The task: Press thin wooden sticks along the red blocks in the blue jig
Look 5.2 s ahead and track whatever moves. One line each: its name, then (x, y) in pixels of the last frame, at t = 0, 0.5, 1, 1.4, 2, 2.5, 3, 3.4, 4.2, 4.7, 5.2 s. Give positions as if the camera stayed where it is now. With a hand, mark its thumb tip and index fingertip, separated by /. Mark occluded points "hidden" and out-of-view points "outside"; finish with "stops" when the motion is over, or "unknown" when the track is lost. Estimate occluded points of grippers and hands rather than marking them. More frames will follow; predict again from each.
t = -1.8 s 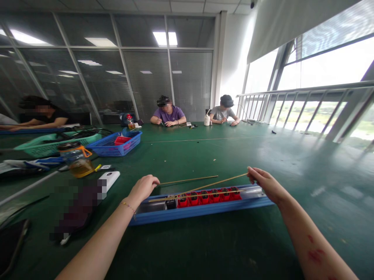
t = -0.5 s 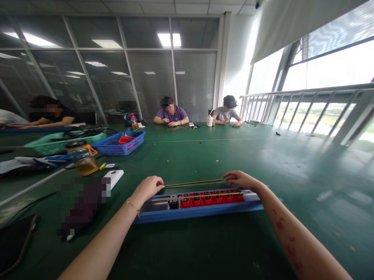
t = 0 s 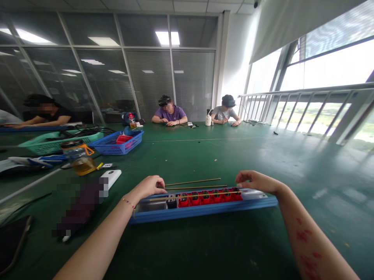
thin wooden stick: (192, 182) (192, 182) (191, 183) (190, 182) (189, 182) (189, 182) (192, 176) (201, 179) (203, 191) (202, 191) (199, 191)
thin wooden stick: (196, 187) (196, 187) (192, 183) (191, 183) (189, 183) (189, 183) (192, 176) (201, 180) (203, 191) (203, 193) (200, 193)
thin wooden stick: (195, 195) (195, 196) (220, 175) (211, 180) (190, 183) (189, 184) (192, 176) (201, 181) (203, 193) (203, 194) (200, 195)
left hand: (167, 192)/(163, 189) (164, 188)/(163, 189) (161, 187)/(161, 188) (160, 187)/(159, 186) (161, 187)/(158, 186) (157, 186)/(161, 186) (162, 182)/(162, 183) (170, 179)/(171, 179) (171, 192)/(171, 192) (171, 193)/(172, 195) (167, 193)/(166, 197)
right hand: (239, 186)/(236, 184) (243, 196)/(242, 194) (255, 165)/(256, 173) (246, 170)/(247, 177) (220, 180)/(218, 181) (220, 180)/(215, 179) (222, 174)/(220, 175) (233, 176)/(229, 175) (234, 184)/(235, 187) (234, 185)/(233, 189) (236, 186)/(235, 186)

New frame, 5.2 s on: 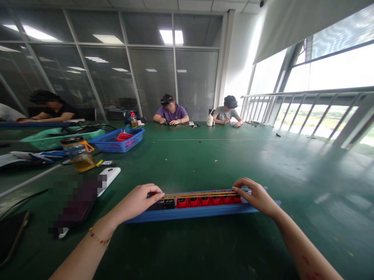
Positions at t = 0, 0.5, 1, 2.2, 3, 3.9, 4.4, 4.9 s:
thin wooden stick: (198, 193) (193, 187) (181, 174) (188, 179) (190, 179) (191, 181) stops
thin wooden stick: (199, 194) (193, 194) (194, 194) (219, 179) (193, 182) stops
thin wooden stick: (199, 197) (191, 196) (193, 196) (193, 197) (193, 197) (193, 197) (197, 195) (226, 179)
left hand: (164, 194)/(164, 198) (157, 185)/(157, 186) (147, 171)/(146, 172) (160, 183)/(159, 185) (164, 183)/(159, 185) (161, 183)/(160, 185) stops
right hand: (236, 189)/(235, 188) (235, 194)/(233, 193) (237, 192)/(235, 192) (263, 172)/(261, 182) (221, 181)/(222, 181) (226, 177)/(225, 179) (239, 190)/(242, 196) (263, 170)/(264, 175)

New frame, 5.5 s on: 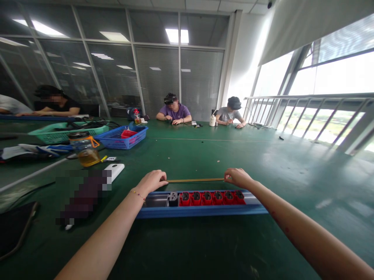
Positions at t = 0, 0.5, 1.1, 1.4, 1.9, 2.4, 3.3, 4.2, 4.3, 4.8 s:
thin wooden stick: (196, 180) (194, 181) (201, 167) (212, 182) (209, 192) (208, 191) (204, 190) (197, 180) stops
thin wooden stick: (196, 180) (194, 181) (201, 168) (212, 182) (209, 193) (208, 193) (203, 193) (203, 193) (202, 193) (232, 179)
thin wooden stick: (197, 181) (194, 182) (201, 168) (210, 184) (208, 194) (207, 194) (201, 196) stops
left hand: (168, 183)/(165, 182) (164, 181)/(167, 181) (169, 171)/(171, 171) (176, 183)/(178, 179) (175, 189)/(173, 186) (176, 191)/(174, 191) (170, 186)/(170, 187) (165, 178)/(165, 180) (165, 181)/(166, 182) (165, 182)/(166, 183)
right hand: (226, 179)/(226, 181) (224, 181)/(218, 179) (235, 169)/(231, 170) (244, 186)/(239, 181) (241, 187)/(242, 190) (239, 189)/(240, 192) (240, 191)/(239, 192) (249, 193)/(247, 195) (249, 193)/(247, 196) (279, 175)/(275, 182)

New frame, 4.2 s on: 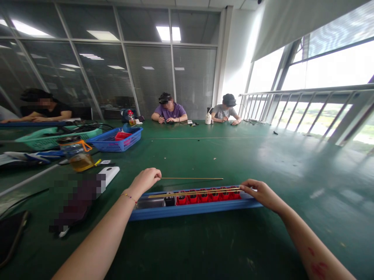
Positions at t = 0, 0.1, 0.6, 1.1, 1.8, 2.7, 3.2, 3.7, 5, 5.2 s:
thin wooden stick: (198, 191) (197, 191) (226, 176) (217, 180) (192, 179) (191, 180) (193, 180) (191, 180) (187, 178) (192, 172)
thin wooden stick: (196, 194) (196, 194) (196, 194) (196, 194) (196, 194) (196, 194) (198, 189) (210, 175) (189, 179) (194, 173)
left hand: (159, 178)/(160, 180) (159, 181)/(160, 182) (160, 183)/(160, 184) (160, 183)/(161, 184) (163, 182)/(162, 181) (160, 182)/(162, 183) (159, 183)/(162, 183) (159, 183)/(162, 183) (158, 184)/(161, 183) (163, 176)/(165, 175)
right hand: (242, 188)/(241, 190) (241, 188)/(241, 191) (270, 169)/(267, 176) (255, 174)/(256, 181) (224, 176)/(223, 175) (226, 176)/(227, 179) (234, 184)/(235, 187) (246, 168)/(244, 173) (222, 176)/(220, 177) (226, 170)/(224, 171)

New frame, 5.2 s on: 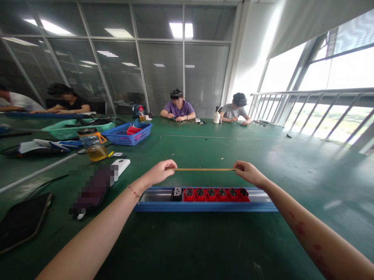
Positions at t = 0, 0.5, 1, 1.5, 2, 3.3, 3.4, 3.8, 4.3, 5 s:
thin wooden stick: (205, 170) (213, 185) (213, 188) (212, 188) (213, 188) (211, 189) (212, 189) (206, 181) (197, 172) (200, 174)
thin wooden stick: (205, 170) (216, 187) (217, 190) (216, 190) (217, 191) (217, 191) (217, 191) (217, 191) (213, 190) (212, 184)
thin wooden stick: (205, 170) (213, 188) (212, 190) (212, 191) (212, 192) (202, 192) stops
left hand: (173, 171)/(176, 170) (181, 182)/(180, 183) (182, 185)/(179, 186) (182, 187)/(180, 188) (182, 187)/(180, 189) (177, 187)/(175, 190) (177, 187)/(175, 190) (175, 176)/(176, 175) (164, 161)/(165, 160) (172, 174)/(173, 175)
right hand: (237, 171)/(234, 171) (248, 187)/(248, 189) (244, 188)/(247, 189) stops

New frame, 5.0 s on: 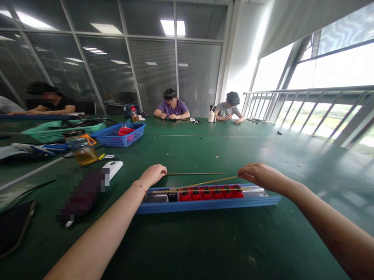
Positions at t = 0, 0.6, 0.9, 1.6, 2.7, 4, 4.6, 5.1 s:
thin wooden stick: (195, 173) (197, 174) (194, 176) (197, 176) (196, 175) (194, 170) (208, 180) (209, 183)
thin wooden stick: (204, 183) (204, 176) (193, 176) (197, 176) (195, 176) (194, 170) (209, 180) (212, 183)
thin wooden stick: (197, 191) (197, 191) (197, 191) (197, 191) (200, 178) (195, 171) (208, 181) (208, 185)
left hand: (166, 174)/(167, 176) (168, 173)/(169, 175) (170, 176)/(168, 177) (169, 176)/(168, 177) (168, 173)/(167, 177) (165, 171)/(166, 173) (175, 178)/(175, 182) (176, 181)/(176, 183)
right hand: (243, 176)/(239, 179) (236, 172)/(235, 175) (219, 173)/(219, 175) (230, 188)/(226, 188) (228, 173)/(227, 174) (226, 172)/(223, 173) (242, 183)/(234, 181) (240, 187)/(234, 182)

